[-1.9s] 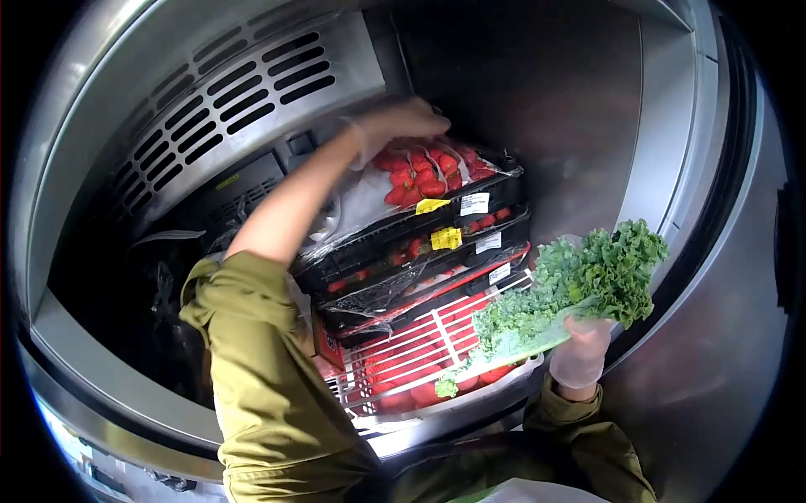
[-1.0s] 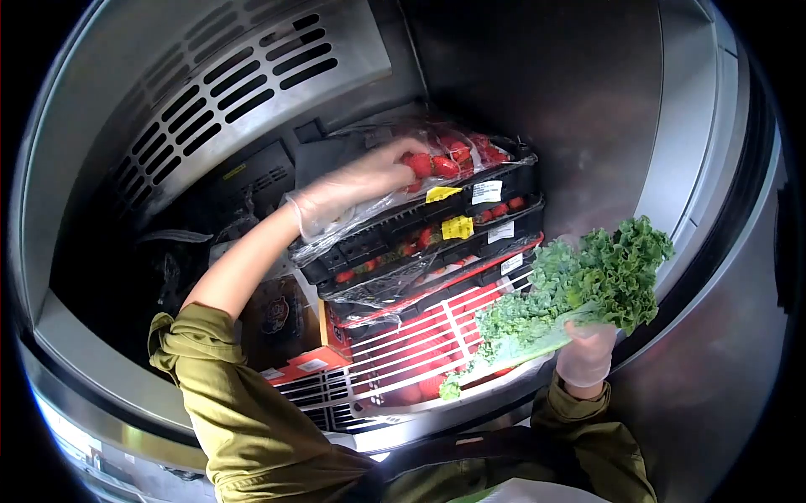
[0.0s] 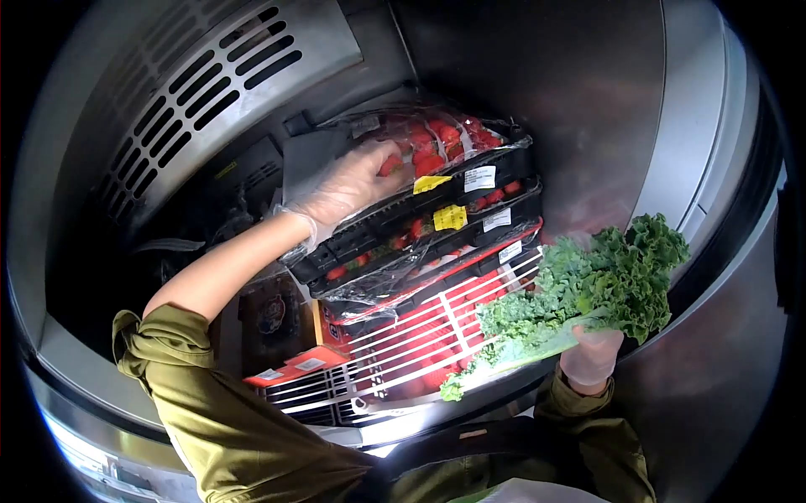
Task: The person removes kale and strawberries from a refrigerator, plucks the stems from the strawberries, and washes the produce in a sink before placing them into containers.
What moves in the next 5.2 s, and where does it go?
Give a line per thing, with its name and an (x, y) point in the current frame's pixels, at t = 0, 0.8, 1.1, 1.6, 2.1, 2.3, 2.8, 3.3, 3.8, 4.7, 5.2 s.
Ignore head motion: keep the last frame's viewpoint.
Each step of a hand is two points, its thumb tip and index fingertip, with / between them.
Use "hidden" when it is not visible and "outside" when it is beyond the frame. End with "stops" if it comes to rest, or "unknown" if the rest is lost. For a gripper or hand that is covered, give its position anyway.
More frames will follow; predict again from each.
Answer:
bunch of green kale leaves: (582, 292) (587, 288) (586, 290) (583, 293) (584, 293) (584, 292) (546, 315) (502, 381) outside (303, 383) outside
handful of red strawberries: (392, 163) (373, 145) (375, 153) (390, 138) (392, 144) (389, 143) (287, 193) (264, 205) (187, 397) (147, 472) outside
left hand: (402, 175)/(400, 160) (386, 122)/(386, 123) (398, 137)/(399, 133) (416, 150)/(409, 133) (410, 162)/(408, 148) (410, 156)/(405, 146) (308, 162)/(312, 165) (288, 202)/(282, 183) (188, 382)/(128, 392) (162, 498)/(130, 460) outside
right hand: (575, 301)/(578, 279) (578, 304)/(582, 277) (577, 304)/(582, 275) (577, 310)/(583, 277) (576, 307)/(582, 272) (576, 309)/(583, 272) (549, 343)/(557, 291) (508, 403)/(520, 353) outside/(508, 492) (308, 365)/(298, 352) outside/(323, 489)

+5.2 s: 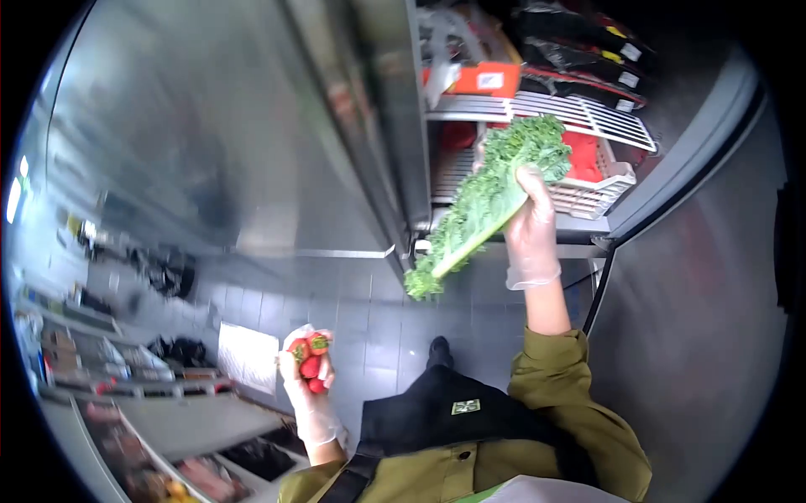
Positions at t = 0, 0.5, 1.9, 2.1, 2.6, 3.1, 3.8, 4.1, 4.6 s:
bunch of green kale leaves: (494, 195) (206, 365) (102, 240) (102, 236) (92, 238) (90, 226) stops
handful of red strawberries: (310, 358) (258, 473) (97, 267) (94, 259) (89, 257) (92, 262) (96, 251) (97, 246) (99, 240)
left hand: (279, 352)/(305, 335) (217, 473)/(224, 459) (86, 266)/(88, 260) (84, 257)/(87, 252) (82, 252)/(84, 251) (86, 257)/(88, 257) (92, 244)/(93, 245) (94, 238)/(95, 240) (96, 233)/(96, 234)
right hand: (523, 174)/(501, 150) (206, 337)/(199, 322) (104, 230)/(107, 229) (104, 225)/(107, 224) (94, 229)/(95, 226) (93, 222)/(94, 221) (92, 213)/(95, 209) (87, 215)/(90, 210) (88, 218)/(90, 214)

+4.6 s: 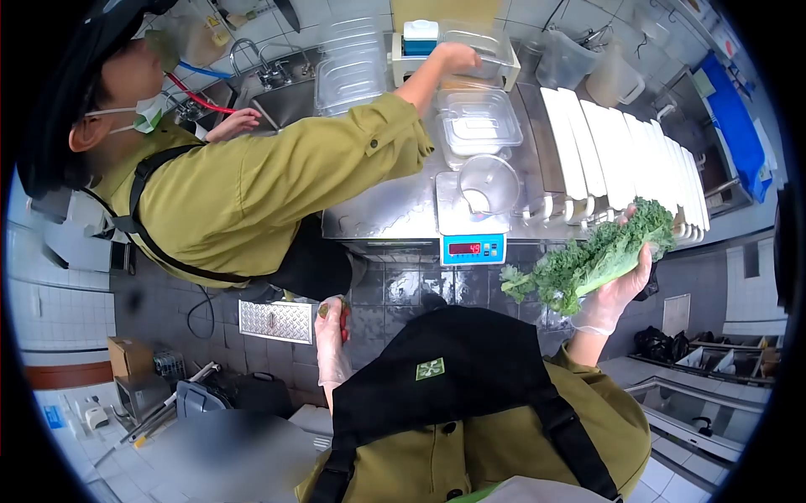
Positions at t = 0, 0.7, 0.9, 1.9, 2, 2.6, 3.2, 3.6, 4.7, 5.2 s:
bunch of green kale leaves: (597, 258) (575, 202) (563, 151) (366, 96) (364, 92) (343, 86) stops
handful of red strawberries: (340, 321) (357, 325) (358, 324) (277, 153) (284, 117) (355, 84) (339, 73) stops
red strawberry: hidden hidden hidden hidden hidden hidden (304, 40) (299, 45) (287, 57) (216, 89)
left hand: (336, 299)/(341, 305) (348, 305)/(356, 308) (345, 305)/(355, 307) (253, 130)/(280, 126) (263, 94)/(287, 93) (360, 67)/(366, 77) (281, 43)/(304, 43) (243, 84)/(262, 82) (244, 94)/(257, 90) (214, 97)/(212, 86)
right hand: (644, 248)/(636, 207) (625, 178)/(609, 141) (609, 110)/(585, 81) (335, 87)/(349, 75) (324, 82)/(338, 73) (360, 22)/(371, 22) (303, 56)/(308, 54) (338, 68)/(357, 71) (282, 50)/(289, 52) (220, 86)/(222, 83)

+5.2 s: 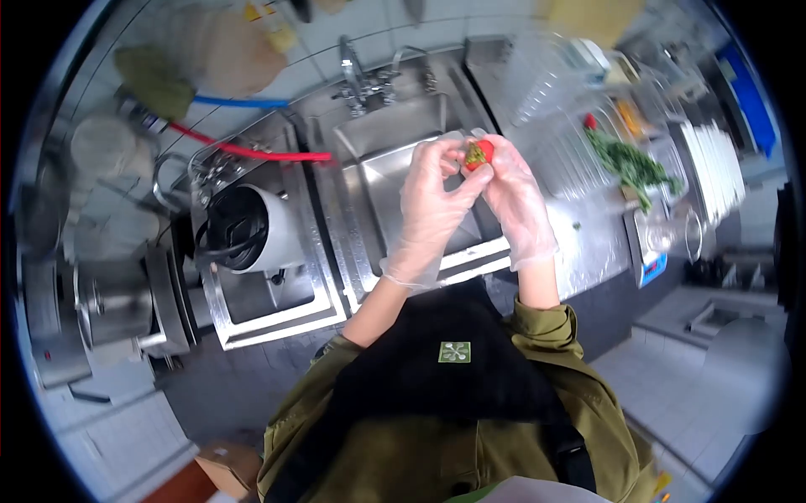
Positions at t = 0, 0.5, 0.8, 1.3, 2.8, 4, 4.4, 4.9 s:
red strawberry: (479, 153) (526, 134) (539, 153) (546, 173) (557, 188) (568, 204) (569, 201) (562, 199)
left hand: (489, 174)/(460, 144) (463, 136)/(464, 134) (522, 147)/(519, 152) (433, 195)/(428, 195) (549, 187)/(550, 184) (560, 199)/(556, 197) (566, 203)/(561, 195) (559, 191)/(556, 190)
right hand: (501, 151)/(484, 139) (543, 129)/(520, 118) (550, 148)/(529, 140) (563, 163)/(532, 147) (559, 191)/(555, 180) (582, 201)/(569, 193) (580, 197)/(570, 188) (573, 195)/(562, 189)

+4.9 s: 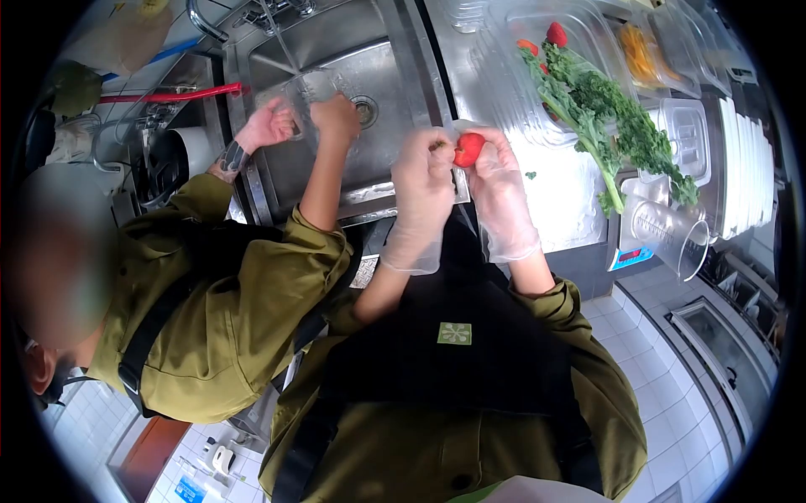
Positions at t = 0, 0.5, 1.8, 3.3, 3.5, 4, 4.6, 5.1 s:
red strawberry: (469, 150) (475, 169) (573, 93) stops
red strawberry: (557, 34) (557, 34) (579, 44) (493, 292) (502, 319) (548, 313) (606, 249) (560, 238)
left hand: (450, 142)/(448, 138) (458, 164)/(466, 155) (531, 196)/(527, 196) (477, 284)/(477, 286) (488, 333)/(485, 328) (534, 315)/(532, 320) (595, 252)/(597, 248) (550, 230)/(552, 231)
right hand: (479, 150)/(469, 136) (478, 175)/(478, 163) (595, 48)/(592, 40) (514, 312)/(495, 291) (513, 333)/(498, 314) (551, 342)/(559, 319) (606, 268)/(621, 263) (557, 253)/(563, 234)

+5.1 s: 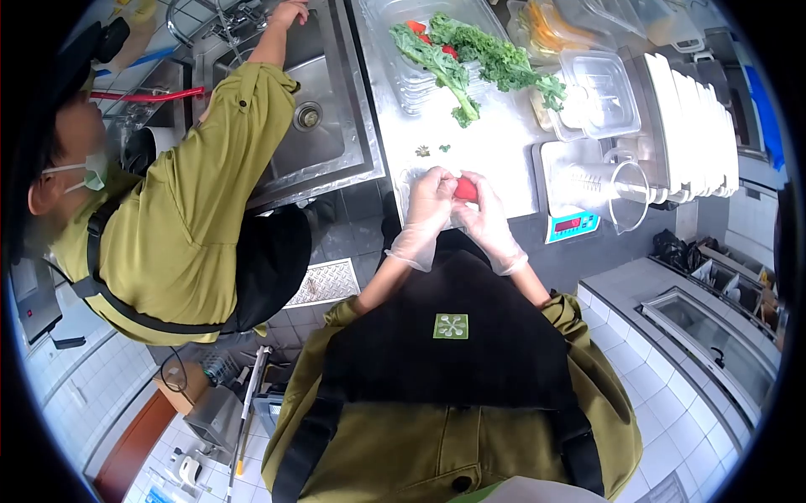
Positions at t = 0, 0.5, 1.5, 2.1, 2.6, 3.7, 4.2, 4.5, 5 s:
red strawberry: (465, 190) (469, 176) (412, 19) hidden hidden (421, 21) stops
red strawberry: hidden hidden (422, 37) (420, 28) (418, 23) (364, 114) (397, 165) (420, 183) (432, 194)
left hand: (449, 180)/(453, 182) (448, 170)/(447, 168) (441, 156)/(443, 153) (440, 147)/(431, 147) (440, 145)/(437, 143) (347, 119)/(349, 94) (380, 155)/(381, 148) (410, 166)/(411, 169) (419, 192)/(422, 179)
right hand: (459, 200)/(460, 179) (471, 183)/(459, 170) (441, 27)/(442, 22) (427, 43)/(407, 32) (426, 37)/(410, 26) (352, 130)/(365, 97) (385, 176)/(397, 154) (419, 193)/(424, 176) (429, 203)/(434, 184)

